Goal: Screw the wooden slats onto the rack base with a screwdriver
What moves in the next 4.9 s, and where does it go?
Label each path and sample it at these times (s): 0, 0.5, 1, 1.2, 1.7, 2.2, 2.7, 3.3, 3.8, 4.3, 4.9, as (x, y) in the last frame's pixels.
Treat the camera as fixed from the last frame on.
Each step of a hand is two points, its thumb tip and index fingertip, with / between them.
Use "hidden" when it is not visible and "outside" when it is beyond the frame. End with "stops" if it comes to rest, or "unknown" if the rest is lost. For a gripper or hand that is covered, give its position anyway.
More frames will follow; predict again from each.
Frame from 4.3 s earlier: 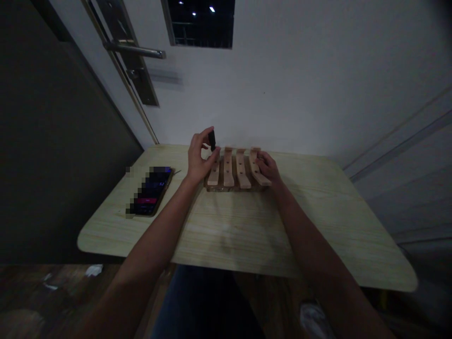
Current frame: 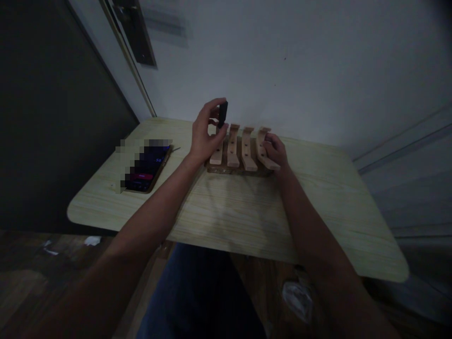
left hand: (230, 127)/(224, 100) (229, 125)/(218, 93) (227, 124)/(218, 94) (225, 124)/(219, 95) (228, 125)/(214, 92) (230, 127)/(219, 99) (227, 125)/(218, 96) (228, 126)/(217, 97) (228, 125)/(221, 109) (225, 124)/(216, 101) (229, 128)/(219, 99)

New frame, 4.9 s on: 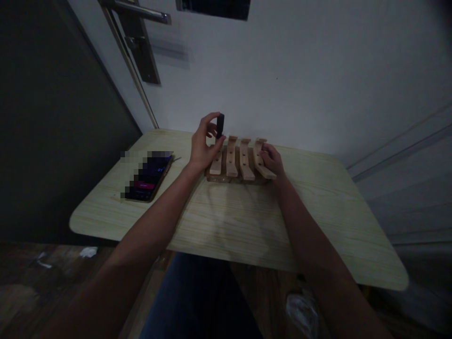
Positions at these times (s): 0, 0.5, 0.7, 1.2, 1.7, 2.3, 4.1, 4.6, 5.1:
black-handled screwdriver: (220, 130) (219, 130) (219, 130) (218, 129) (219, 129) (224, 130) (255, 135) (254, 138) (259, 141)
wooden rack with curved slats: (240, 162) (240, 162) (240, 162) (240, 162) (237, 164) (234, 166) (222, 173) (223, 169) (222, 169)
left hand: (228, 139)/(218, 114) (228, 139)/(217, 114) (227, 138)/(217, 113) (225, 138)/(219, 113) (226, 137)/(218, 112) (225, 138)/(221, 128) (213, 145)/(220, 145) (190, 125)/(214, 143) (204, 154)/(201, 156)
right hand: (259, 149)/(255, 148) (259, 149)/(255, 147) (260, 149)/(255, 148) (260, 149)/(255, 148) (262, 154)/(258, 149) (235, 130)/(236, 119) (247, 135)/(250, 137) (247, 139)/(249, 139) (251, 139)/(254, 140)

